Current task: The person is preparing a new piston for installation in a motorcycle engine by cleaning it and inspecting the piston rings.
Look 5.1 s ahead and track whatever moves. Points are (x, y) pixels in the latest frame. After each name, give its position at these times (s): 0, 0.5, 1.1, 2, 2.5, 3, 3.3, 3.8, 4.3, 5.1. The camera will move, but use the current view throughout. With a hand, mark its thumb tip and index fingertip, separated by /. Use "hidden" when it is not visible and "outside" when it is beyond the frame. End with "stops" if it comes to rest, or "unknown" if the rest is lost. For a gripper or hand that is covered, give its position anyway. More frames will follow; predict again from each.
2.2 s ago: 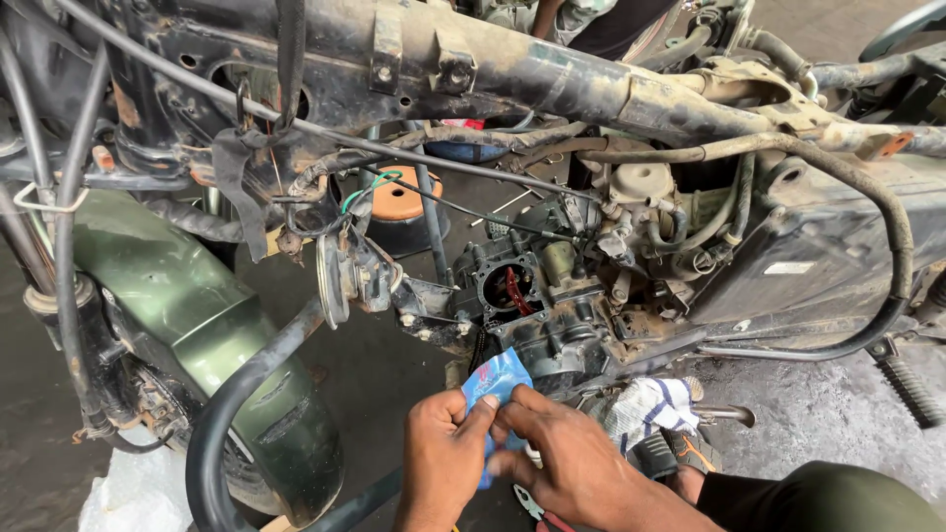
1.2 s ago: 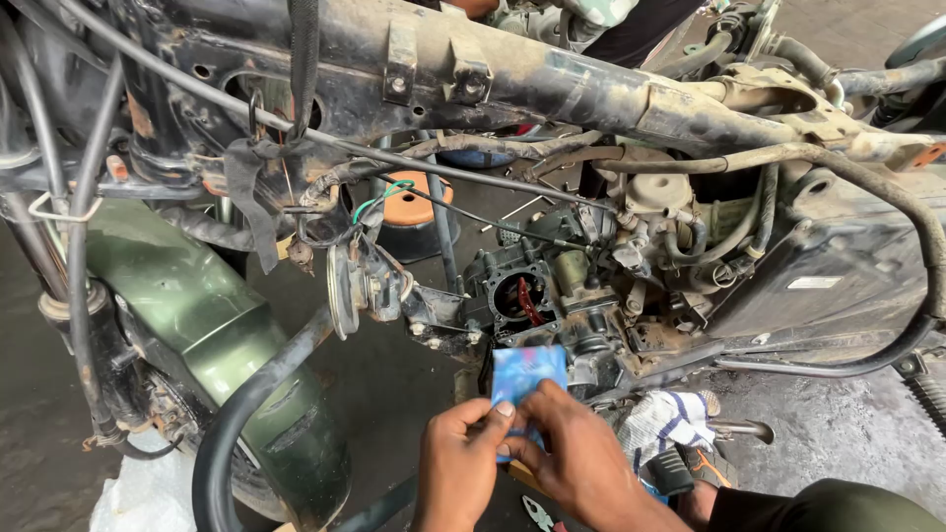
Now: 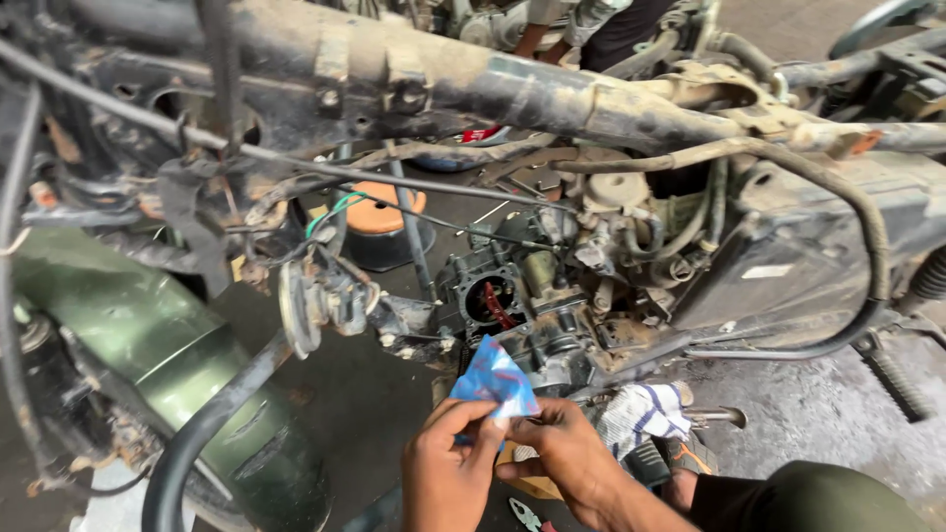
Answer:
blue plastic packet: (492, 387) (490, 401) (476, 465) stops
set of thin metal piston rings: hidden hidden (536, 397) (519, 401) (516, 397) (517, 398) (517, 396) (523, 399) (518, 398) (513, 417)
left hand: (496, 414)/(493, 407) (447, 386)/(463, 377) (500, 439)/(507, 429) (488, 405)/(500, 405) (487, 403)/(496, 401) (482, 399)/(490, 394) (481, 397)/(490, 394) (494, 402)/(502, 400) (490, 400)/(496, 396) (492, 409)/(491, 414)
right hand: (504, 416)/(489, 420) (500, 430)/(486, 413) (553, 385)/(541, 385) (545, 401)/(539, 392) (553, 392)/(538, 390) (550, 397)/(541, 389) (553, 395)/(543, 388) (549, 396)/(543, 387) (546, 397)/(539, 387) (552, 426)/(546, 416)

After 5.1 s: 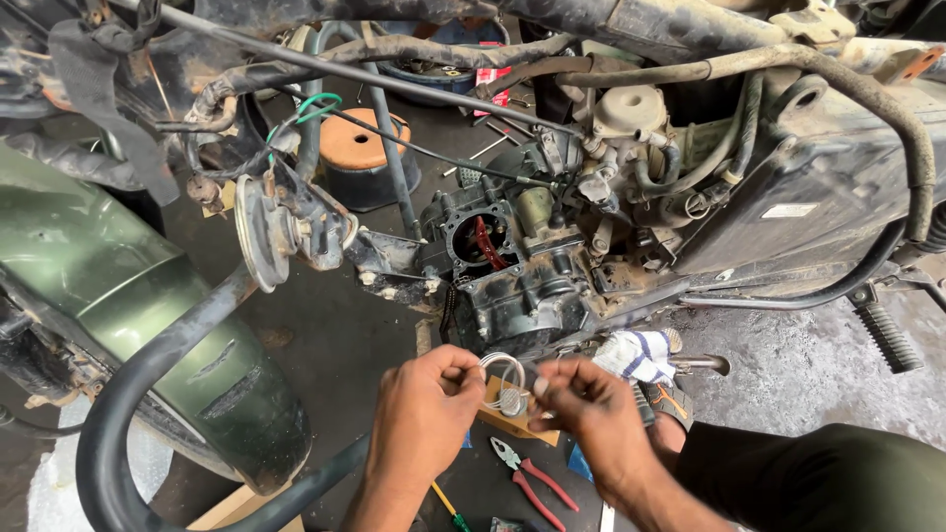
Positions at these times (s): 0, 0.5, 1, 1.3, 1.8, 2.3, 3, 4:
set of thin metal piston rings: (501, 380) (491, 381) (477, 378) (477, 381) (476, 388) (477, 374) (500, 354) (499, 350)
left hand: (478, 371)/(477, 376) (470, 369)/(467, 365) (459, 374)/(458, 372) (459, 376)/(457, 372) (458, 377)/(455, 377) (457, 362)/(457, 369) (469, 351)/(470, 335) (461, 343)/(465, 333)
right hand: (542, 389)/(535, 378) (504, 420)/(499, 405) (490, 409)/(498, 388) (506, 402)/(515, 388) (517, 425)/(514, 426) (523, 373)/(516, 385) (527, 364)/(524, 364) (526, 356)/(523, 356)

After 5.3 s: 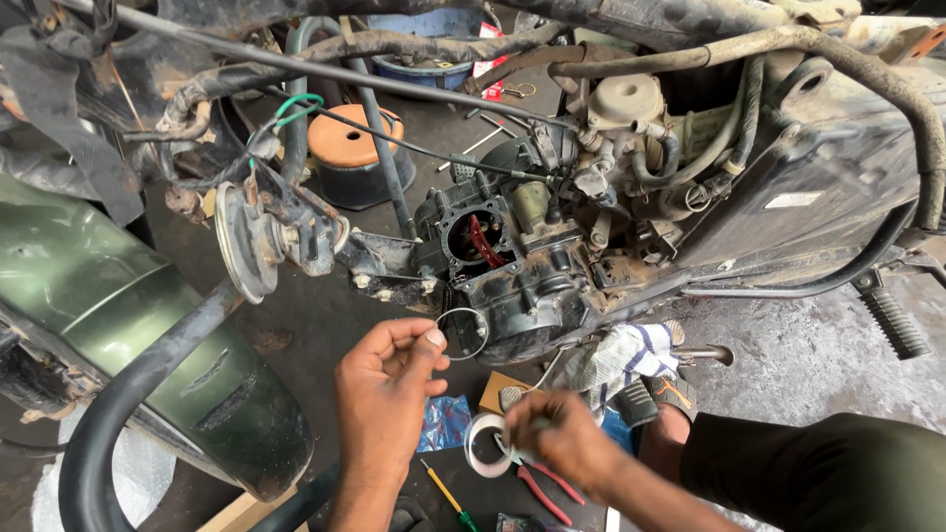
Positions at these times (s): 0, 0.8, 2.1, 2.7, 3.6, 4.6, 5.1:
single thin piston ring: (461, 334) (464, 348) hidden (480, 303) (502, 339) (477, 372) (479, 375)
silver piston: hidden hidden (566, 395) (502, 376) (468, 368) (467, 379) (467, 382)
left hand: (438, 336)/(439, 329) (438, 341)/(441, 339) (492, 369)/(462, 328) (509, 397)/(477, 327) (414, 375)/(442, 319) (451, 403)/(451, 324) (473, 409)/(459, 339)
right hand: (525, 440)/(511, 427) (534, 403)/(541, 405) (522, 334)/(502, 334) (547, 323)/(515, 299) (527, 367)/(507, 335) (528, 403)/(502, 374) (514, 424)/(507, 388)

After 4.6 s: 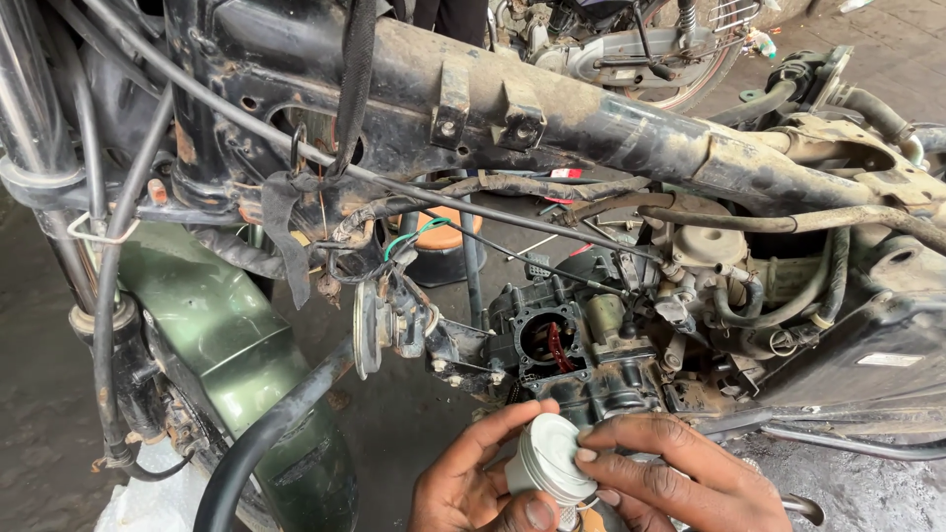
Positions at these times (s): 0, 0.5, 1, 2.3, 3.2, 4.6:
single thin piston ring: (562, 455) (564, 458) (557, 458) (563, 460) (544, 452) (523, 420)
silver piston: (550, 460) (551, 463) (546, 463) (545, 462) (532, 451) (518, 427)
left hand: (537, 479)/(533, 404) (557, 489)/(543, 421) (554, 488)/(535, 396) (545, 485)/(534, 411) (525, 465)/(519, 405) (515, 420)/(507, 390)
right hand: (607, 493)/(586, 462) (593, 511)/(589, 475) (600, 504)/(589, 472) (610, 481)/(600, 466) (584, 490)/(581, 469) (571, 441)/(541, 409)

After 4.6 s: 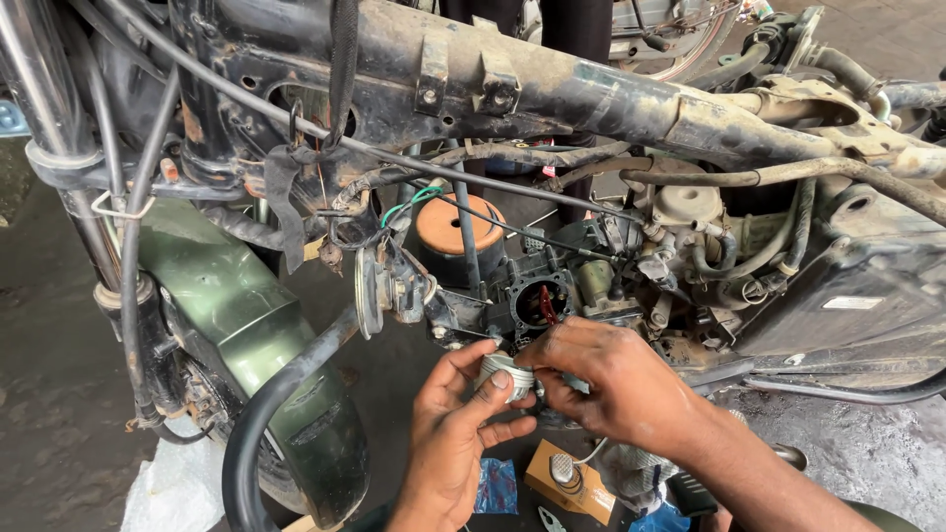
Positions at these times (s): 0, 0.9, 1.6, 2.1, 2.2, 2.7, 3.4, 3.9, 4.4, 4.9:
single thin piston ring: (510, 372) (500, 358) (500, 358) (498, 355) (500, 353) (495, 345) (499, 354) stops
silver piston: (506, 378) (497, 366) (497, 366) (498, 363) (499, 363) (495, 357) (497, 364) (497, 368) stops
left hand: (503, 373)/(497, 349) (491, 366)/(482, 342) (495, 368)/(483, 341) (491, 367)/(474, 346) (490, 368)/(476, 348) (476, 361)/(476, 345) (480, 367)/(476, 356) (482, 368)/(477, 361) (487, 371)/(477, 361) (489, 372)/(474, 363)
right hand: (554, 388)/(525, 360) (530, 369)/(532, 356) (533, 373)/(541, 360) (534, 374)/(541, 363) (535, 371)/(542, 360) (535, 375)/(539, 364) (527, 382)/(537, 374) (530, 378)/(538, 368) (526, 386)/(535, 369) (534, 386)/(532, 370)

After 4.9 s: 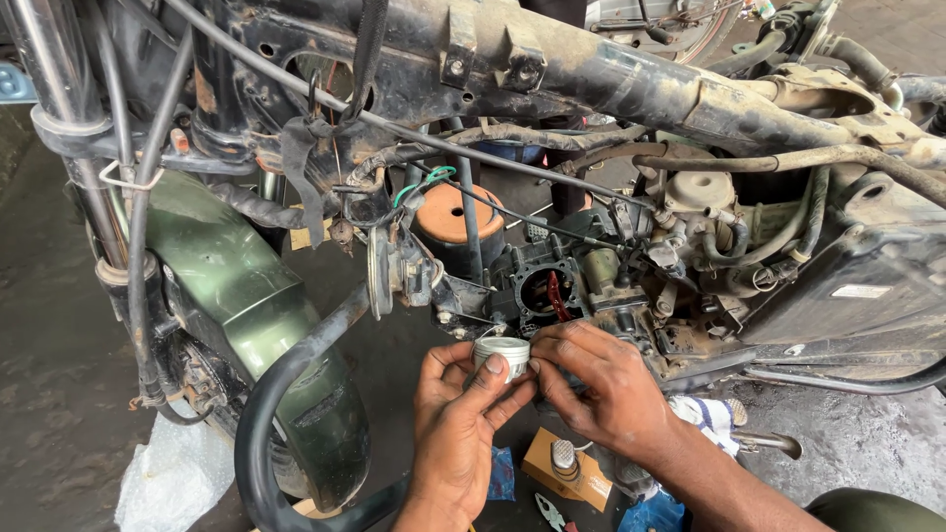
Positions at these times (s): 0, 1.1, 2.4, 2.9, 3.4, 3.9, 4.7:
single thin piston ring: (503, 346) (511, 352) (553, 387) (557, 399) (553, 390) (548, 401) (537, 429)
silver piston: (501, 358) (509, 359) (546, 387) (552, 399) (550, 392) (547, 403) (534, 431)
left hand: (495, 358)/(478, 349) (504, 366)/(483, 350) (534, 395)/(526, 336) (533, 383)/(545, 362) (557, 409)/(536, 348) (549, 421)/(540, 365) (540, 446)/(536, 403)
right hand: (541, 371)/(538, 355) (550, 373)/(546, 362) (580, 374)/(551, 348) (581, 376)/(561, 367) (573, 386)/(565, 366) (572, 400)/(566, 386) (578, 442)/(576, 427)

